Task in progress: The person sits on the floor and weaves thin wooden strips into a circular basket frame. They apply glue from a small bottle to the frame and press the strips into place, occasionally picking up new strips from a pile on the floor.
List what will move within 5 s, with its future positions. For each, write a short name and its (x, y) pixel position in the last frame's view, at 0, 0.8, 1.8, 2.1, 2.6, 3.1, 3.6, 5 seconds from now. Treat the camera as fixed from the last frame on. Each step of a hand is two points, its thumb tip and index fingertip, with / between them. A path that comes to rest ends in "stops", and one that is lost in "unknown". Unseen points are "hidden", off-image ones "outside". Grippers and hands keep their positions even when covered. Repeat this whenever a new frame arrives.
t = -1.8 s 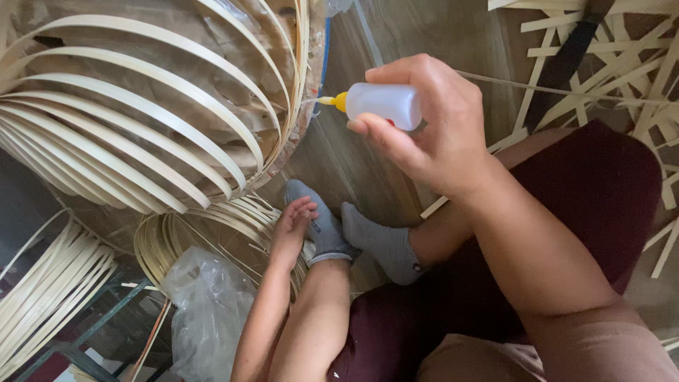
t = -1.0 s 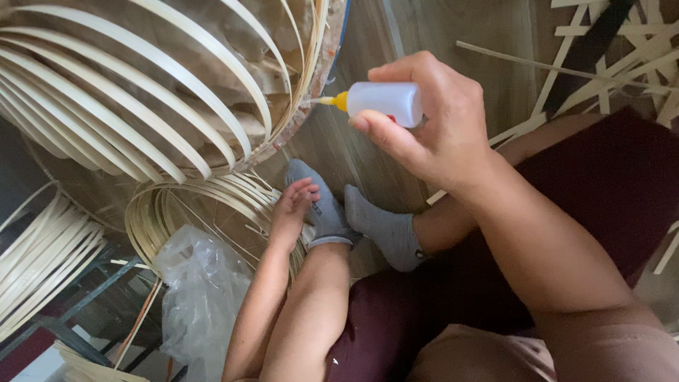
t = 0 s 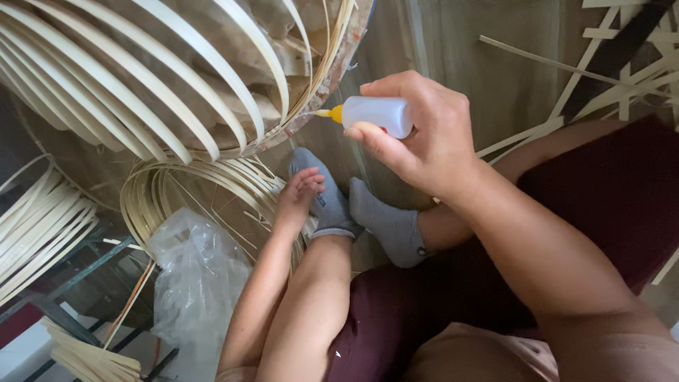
small glue bottle with yellow nozzle: (371, 116) outside (428, 5) outside outside outside outside outside
left hand: (314, 183)/(316, 170) (372, 116)/(343, 29) (380, 59)/outside (384, 47)/outside (399, 1)/outside outside (391, 0)/outside outside
right hand: (356, 129)/(373, 88) (453, 23)/outside (417, 39)/(407, 4) outside outside outside outside outside

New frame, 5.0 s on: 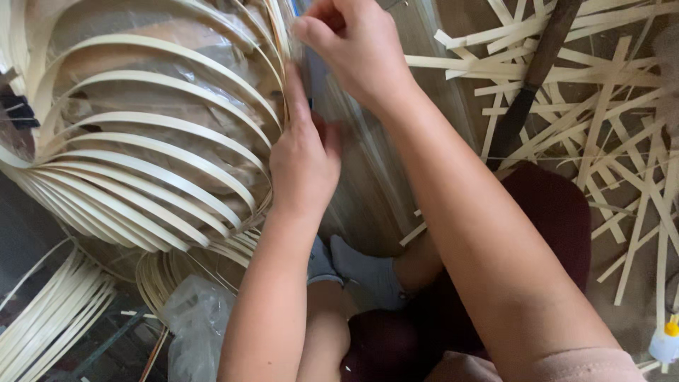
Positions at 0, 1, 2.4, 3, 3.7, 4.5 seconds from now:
round basket frame of curved wooden strips on a mold: (127, 106) (127, 106) (156, 143) (170, 135) (196, 114) (158, 137)
left hand: (332, 125)/(281, 64) (308, 226)/(279, 177) (287, 263)/(263, 233) (272, 267)/(254, 246) (237, 244)/(235, 221) (303, 233)/(268, 193)
right hand: (302, 28)/(314, 26) (291, 136)/(302, 131) (286, 189)/(304, 177) (298, 180)/(312, 173) (303, 206)/(313, 154) (296, 167)/(316, 110)

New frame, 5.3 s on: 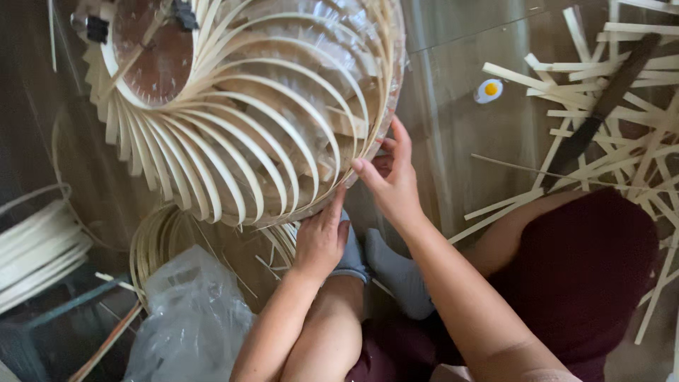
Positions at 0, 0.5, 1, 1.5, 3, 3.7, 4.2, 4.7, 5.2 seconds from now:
round basket frame of curved wooden strips on a mold: (239, 85) (239, 97) (237, 101) (241, 111) (247, 114) (238, 123) (251, 126) (230, 129) (233, 124)
left hand: (349, 223)/(339, 182) (346, 214)/(342, 177) (339, 224)/(329, 190) (333, 225)/(323, 195) (313, 225)/(313, 204) (298, 228)/(291, 208) (300, 229)/(297, 209) (292, 231)/(278, 212) (288, 231)/(278, 209)
right hand: (356, 164)/(394, 119) (361, 160)/(391, 120) (347, 177)/(382, 136) (352, 182)/(370, 149) (334, 194)/(341, 185) (315, 200)/(326, 202) (318, 198)/(327, 198) (289, 234)/(270, 219) (305, 221)/(275, 208)

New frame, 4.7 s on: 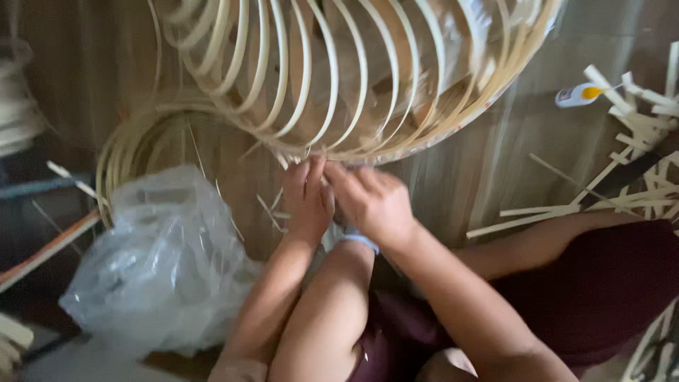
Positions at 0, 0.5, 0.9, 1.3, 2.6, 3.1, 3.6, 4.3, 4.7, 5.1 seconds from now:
small glue bottle with yellow nozzle: (577, 95) (577, 95) (577, 95) (577, 95) (621, 87) (577, 98) (553, 131) (653, 82) (646, 58) (635, 56)
round basket frame of curved wooden strips on a mold: (355, 32) (354, 27) (359, 21) (363, 11) outside stops
left hand: (325, 180)/(321, 155) (318, 179)/(322, 151) (307, 175)/(298, 144) (310, 174)/(297, 144) (315, 169)/(286, 137) (314, 168)/(283, 135) (427, 144)/(400, 110) (320, 188)/(321, 160) (342, 242)/(346, 206) (345, 238)/(351, 203)
right hand: (340, 183)/(330, 159) (357, 174)/(333, 149) (337, 172)/(310, 143) (357, 204)/(353, 165) (622, 87)/(629, 72) (572, 96)/(587, 82) (538, 133)/(557, 113) (658, 77)/(665, 67) (642, 48)/(663, 36) (625, 49)/(656, 33)

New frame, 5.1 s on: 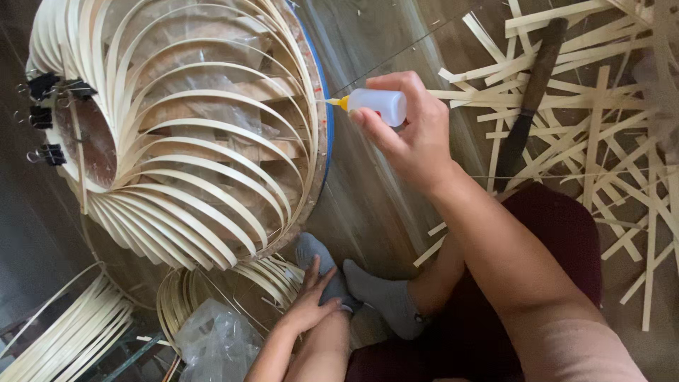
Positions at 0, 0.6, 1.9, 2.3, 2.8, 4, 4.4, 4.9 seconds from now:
small glue bottle with yellow nozzle: (372, 106) (380, 88) (378, 129) (381, 132) (369, 152) (352, 201) (352, 197) (348, 193)
right hand: (356, 111)/(374, 83) (365, 88)/(387, 65) (360, 133)/(376, 108) (361, 138)/(378, 115) (350, 157)/(363, 136) (334, 215)/(341, 191) (333, 211)/(342, 187) (334, 207)/(342, 183)

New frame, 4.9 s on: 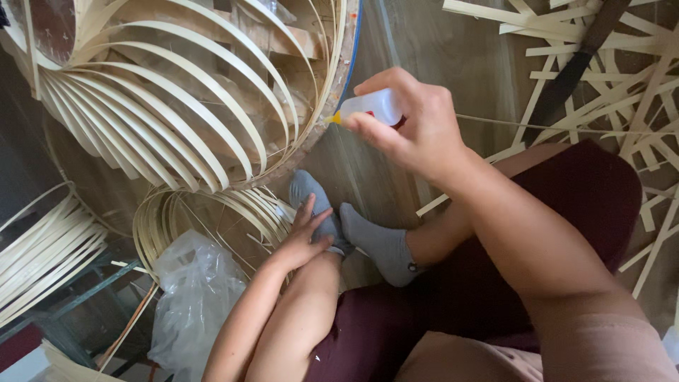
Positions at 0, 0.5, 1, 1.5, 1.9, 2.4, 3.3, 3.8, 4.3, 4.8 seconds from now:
small glue bottle with yellow nozzle: (368, 110) outside (459, 28) (458, 38) stops
round basket frame of curved wooden strips on a mold: (175, 51) (175, 51) (180, 35) (188, 53) (169, 66) (173, 58) (151, 23) (150, 38) (168, 64) (179, 74)
left hand: (330, 241)/(330, 211) (292, 212)/(291, 195) (228, 196)/(235, 187) (218, 191)/(223, 178) (247, 196)/(252, 180) (337, 214)/(332, 171) (335, 169)/(307, 110) (335, 177)/(310, 122) (316, 182)/(307, 141) (306, 188)/(291, 152)
right hand: (353, 119)/(366, 91) (474, 18)/outside (445, 50)/(459, 24) (454, 91)/(474, 65) (325, 147)/(330, 104) (339, 71)/(352, 39) (327, 84)/(363, 35) (331, 88)/(364, 37) (320, 119)/(354, 64) (316, 136)/(345, 86)

